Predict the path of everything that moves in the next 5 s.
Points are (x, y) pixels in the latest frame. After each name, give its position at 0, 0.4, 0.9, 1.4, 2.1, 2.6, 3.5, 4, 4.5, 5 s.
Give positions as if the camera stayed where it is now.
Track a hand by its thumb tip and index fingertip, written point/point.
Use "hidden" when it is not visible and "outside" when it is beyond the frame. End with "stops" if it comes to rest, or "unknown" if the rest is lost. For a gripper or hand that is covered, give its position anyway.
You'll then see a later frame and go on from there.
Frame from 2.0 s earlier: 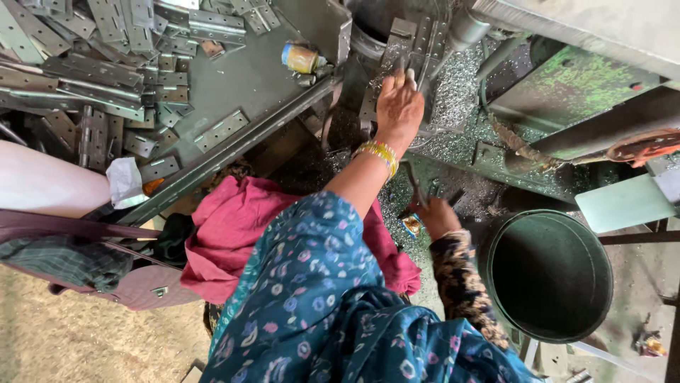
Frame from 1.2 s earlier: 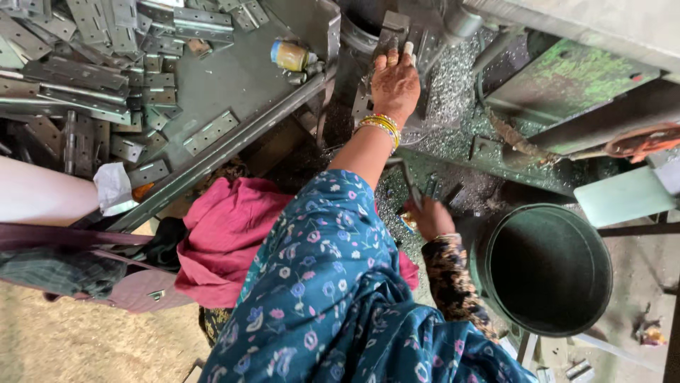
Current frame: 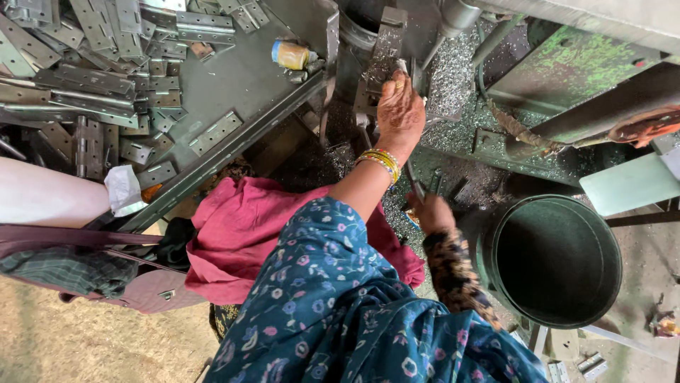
bent metal lever handle: (414, 183) (411, 174) (412, 174) (413, 172) (413, 187) (420, 177) (416, 174) (417, 168) (419, 168) (413, 174)
perforated steel hinge: (410, 74) (414, 78) (413, 62) (417, 47) (413, 42) hidden hidden hidden hidden hidden
perforated steel hinge: (216, 133) (216, 133) (216, 133) (216, 133) (216, 133) (221, 127) (346, 81) (417, 46) (419, 46) (422, 35)
left hand: (416, 102)/(406, 90) (410, 106)/(398, 86) (411, 93)/(406, 90) (410, 86)/(405, 86) (413, 71)/(407, 62) (216, 109)/(214, 98) (327, 78)/(328, 63) (408, 111)/(399, 99) (414, 103)/(404, 85) (407, 103)/(401, 82)
right hand: (412, 185)/(425, 194) (419, 184)/(422, 196) (416, 186)/(425, 198) (414, 188)/(424, 199) (409, 199)/(418, 204) (413, 195)/(428, 202) (415, 187)/(430, 192) (417, 183)/(433, 189) (417, 191)/(426, 194) (412, 194)/(423, 198)

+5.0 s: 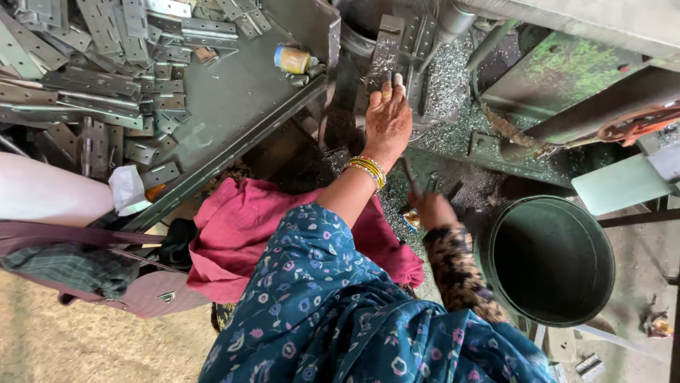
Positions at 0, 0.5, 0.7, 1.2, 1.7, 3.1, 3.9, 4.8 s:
perforated steel hinge: hidden hidden hidden hidden (405, 122) (410, 69) (410, 53) hidden
left hand: (404, 108)/(398, 88) (407, 96)/(402, 87) (405, 91)/(401, 84) (409, 75)/(405, 59) (397, 130)/(398, 116) (408, 98)/(402, 89) (413, 82)/(406, 72) (226, 86)/(214, 77)
right hand: (409, 197)/(420, 201) (407, 198)/(418, 204) (411, 198)/(421, 203) (409, 202)/(417, 201) (423, 172)/(425, 175) (407, 204)/(414, 203) (406, 207)/(414, 210) (415, 190)/(430, 194)

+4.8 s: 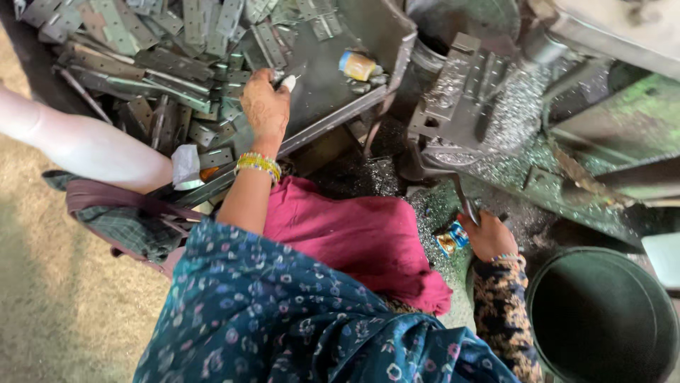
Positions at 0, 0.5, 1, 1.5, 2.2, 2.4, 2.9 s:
perforated steel hinge: (285, 79) (483, 82) (487, 74) (493, 62) (494, 63) (489, 66) (490, 71)
left hand: (291, 83)/(282, 73) (468, 148)/(468, 129) (470, 130)/(463, 100) (470, 118)/(467, 97) (471, 107)/(469, 94) (470, 106)/(470, 87) (479, 95)/(477, 81)
right hand: (459, 216)/(473, 222) (457, 211)/(473, 220) (457, 221)/(468, 226) (454, 218)/(467, 228) (457, 220)/(466, 226) (447, 222)/(452, 227) (456, 221)/(468, 228)

